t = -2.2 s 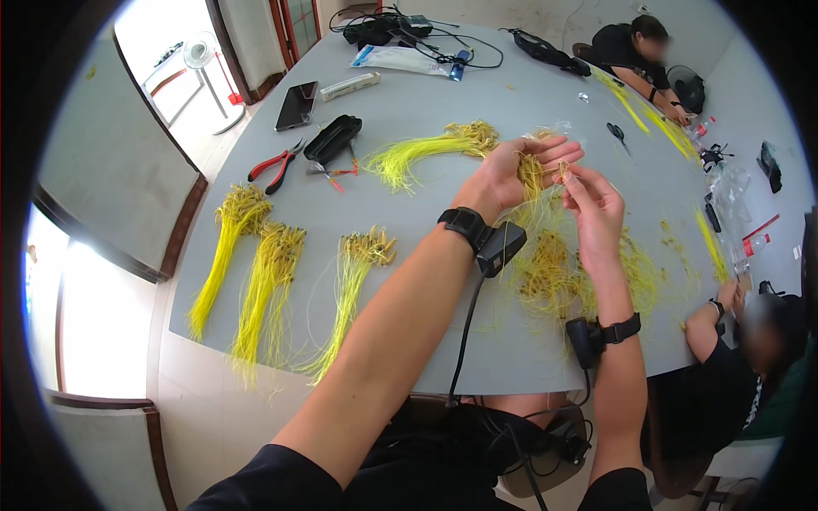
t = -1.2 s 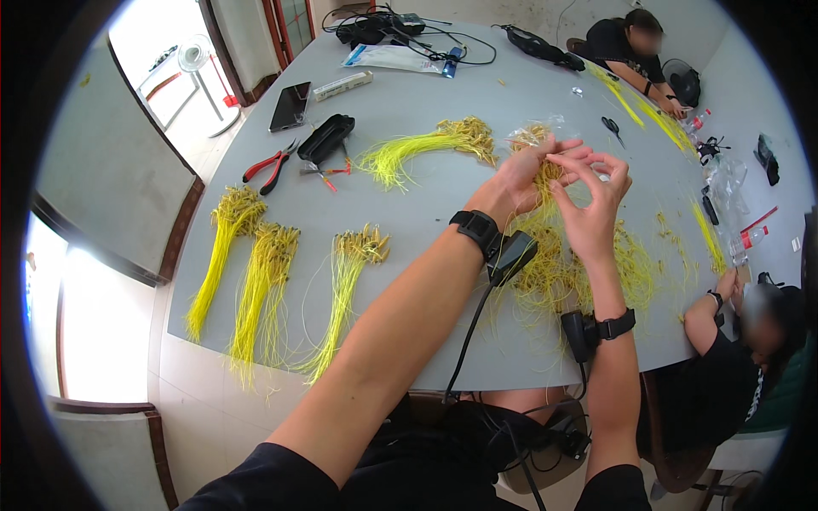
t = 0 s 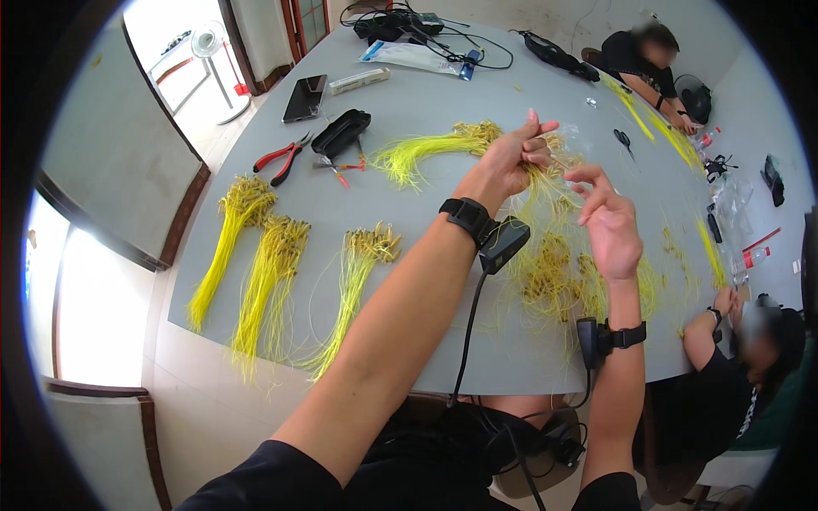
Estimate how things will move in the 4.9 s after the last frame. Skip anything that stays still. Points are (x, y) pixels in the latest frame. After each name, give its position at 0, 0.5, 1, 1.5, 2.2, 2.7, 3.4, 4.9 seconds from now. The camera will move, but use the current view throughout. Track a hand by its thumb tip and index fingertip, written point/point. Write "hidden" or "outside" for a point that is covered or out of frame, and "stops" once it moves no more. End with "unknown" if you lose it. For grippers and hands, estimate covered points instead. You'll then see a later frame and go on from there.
bunch of yellow strings with gold tips: (537, 176) (541, 183) (537, 184) (525, 173) (537, 170) (564, 196) (563, 187) (503, 159)
left hand: (524, 107)/(551, 124) (536, 107)/(564, 128) (535, 106)/(559, 125) (511, 107)/(532, 108) (538, 135)/(561, 135) (573, 152)/(594, 160) (556, 112)/(578, 137) (470, 95)/(478, 106)
right hand: (590, 215)/(578, 221) (573, 199)/(572, 193) (582, 189)/(581, 189) (544, 225)/(543, 215) (607, 177)/(606, 170) (572, 188)/(577, 188) (561, 195)/(584, 165) (614, 185)/(588, 173)

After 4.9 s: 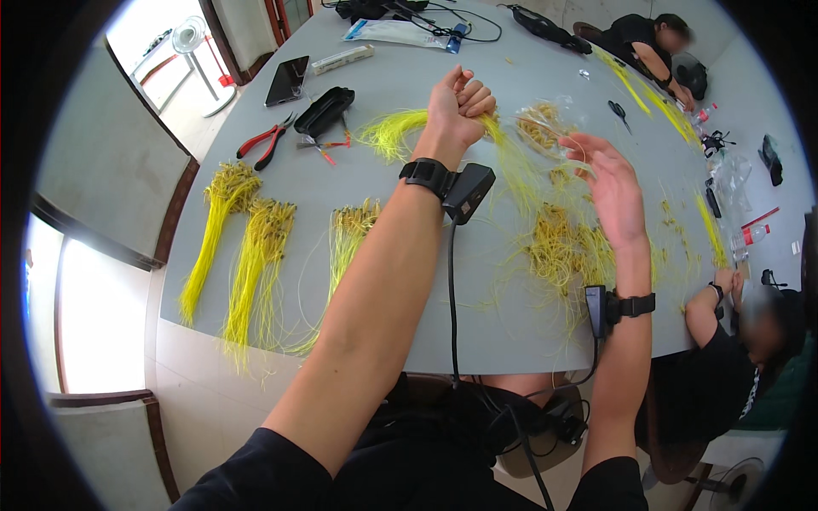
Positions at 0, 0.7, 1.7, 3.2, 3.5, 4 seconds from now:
bunch of yellow strings with gold tips: (495, 130) (495, 134) (543, 182) hidden hidden (536, 165)
yellow string with gold tip: hidden (554, 209) (601, 162) (195, 404) (261, 238) hidden
left hand: (457, 67)/(465, 77) (463, 71)/(467, 81) (602, 151)/(599, 165) (586, 145)/(576, 156) (581, 144)/(565, 156) (541, 96)/(522, 119)
right hand: (611, 154)/(583, 142) (563, 212)/(563, 207) (618, 151)/(611, 147) (200, 386)/(195, 375) (271, 224)/(274, 215) (338, 448)/(314, 446)

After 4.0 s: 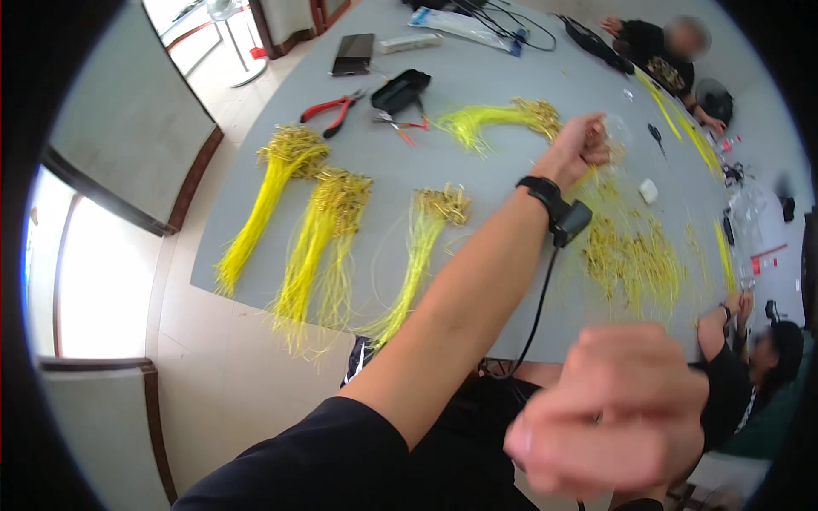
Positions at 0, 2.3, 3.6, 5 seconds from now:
bunch of yellow strings with gold tips: (591, 176) hidden (585, 165) (586, 159)
right hand: (506, 424)/(512, 420) (657, 299)/(653, 294) (625, 170)/(631, 160) (599, 155)/(604, 155)

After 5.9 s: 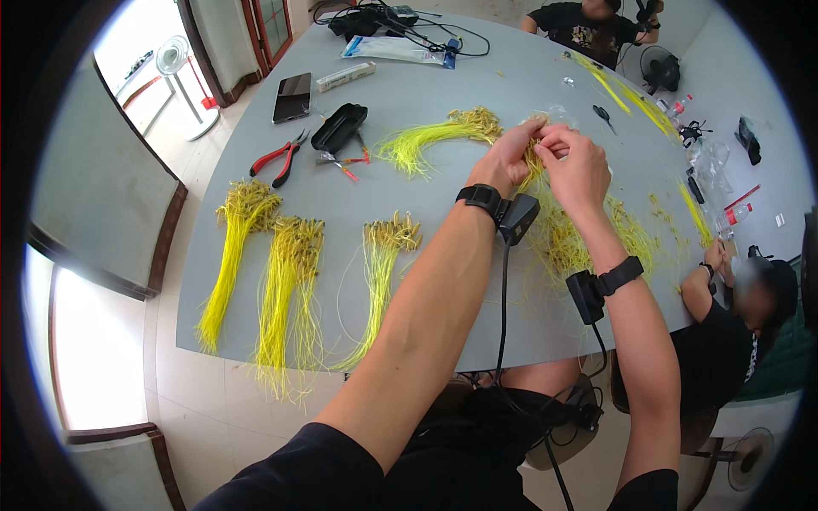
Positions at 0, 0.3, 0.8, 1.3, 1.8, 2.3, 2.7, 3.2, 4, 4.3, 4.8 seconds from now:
left hand: (539, 118)/(560, 127) (543, 125)/(561, 132) (536, 115)/(560, 130) (536, 115)/(557, 133) (536, 109)/(539, 129) (499, 90)/(517, 119) (494, 96)/(509, 120) (513, 92)/(520, 124) (508, 91)/(518, 123) (504, 93)/(508, 123) (522, 103)/(509, 126)
right hand: (543, 149)/(547, 148) (545, 157)/(549, 153) (541, 163)/(543, 151) (536, 161)/(542, 155) (555, 154)/(564, 151) (527, 184)/(535, 189) (573, 229)/(579, 249) (588, 206)/(596, 194) (549, 174)/(543, 179) (576, 210)/(563, 219) (588, 260)/(588, 260)

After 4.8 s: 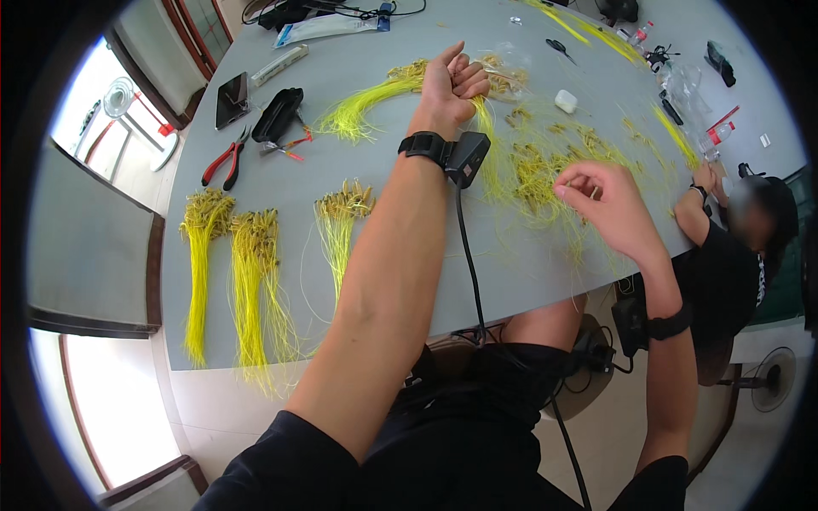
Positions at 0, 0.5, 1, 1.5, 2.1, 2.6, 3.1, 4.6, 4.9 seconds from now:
bunch of yellow strings with gold tips: (483, 115) (483, 115) (487, 122) (491, 126) (492, 129) (494, 130) (493, 132) (492, 122) (497, 98)
yellow string with gold tip: hidden hidden (585, 212) (608, 160) (609, 108) (618, 97) (610, 97) hidden hidden
left hand: (461, 45)/(451, 71) (453, 41)/(452, 70) (469, 40)/(474, 63) (496, 51)/(498, 70) (498, 53)/(502, 73) (500, 55)/(504, 74) (510, 57)/(527, 76) (501, 60)/(512, 74) (470, 31)/(492, 53)
right hand: (561, 190)/(563, 191) (604, 181)/(604, 177) (595, 217)/(598, 210) (618, 155)/(610, 155) (625, 104)/(618, 109) (638, 94)/(629, 95) (626, 94)/(619, 95) (502, 90)/(522, 80) (477, 102)/(512, 78)

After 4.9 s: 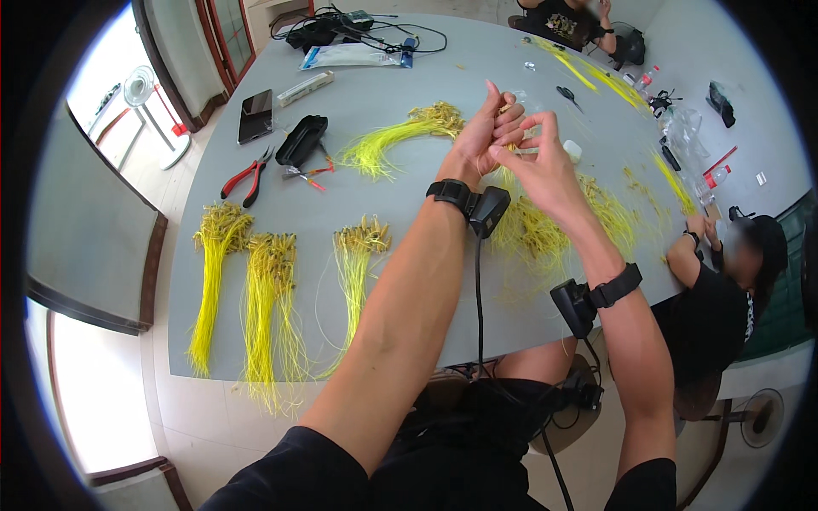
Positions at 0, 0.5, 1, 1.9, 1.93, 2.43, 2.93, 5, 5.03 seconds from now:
bunch of yellow strings with gold tips: (511, 149) (503, 152) (512, 148) (502, 169) (503, 170) (502, 172) (503, 164) (504, 150) (505, 150)
yellow string with gold tip: hidden hidden hidden (613, 278) (613, 279) (612, 271) (593, 210) hidden hidden
left hand: (492, 81)/(510, 105) (482, 83)/(499, 105) (476, 92)/(485, 106) (487, 90)/(497, 114) (488, 91)/(497, 115) (497, 93)/(499, 117) (507, 109)/(505, 116) (492, 101)/(494, 100) (490, 102)/(492, 100)
right hand: (493, 153)/(526, 131) (491, 164)/(515, 132) (544, 174)/(537, 192) (621, 283)/(621, 278) (621, 282)/(621, 278) (616, 268)/(619, 264) (603, 205)/(601, 206) (515, 171)/(514, 176) (519, 172)/(517, 180)

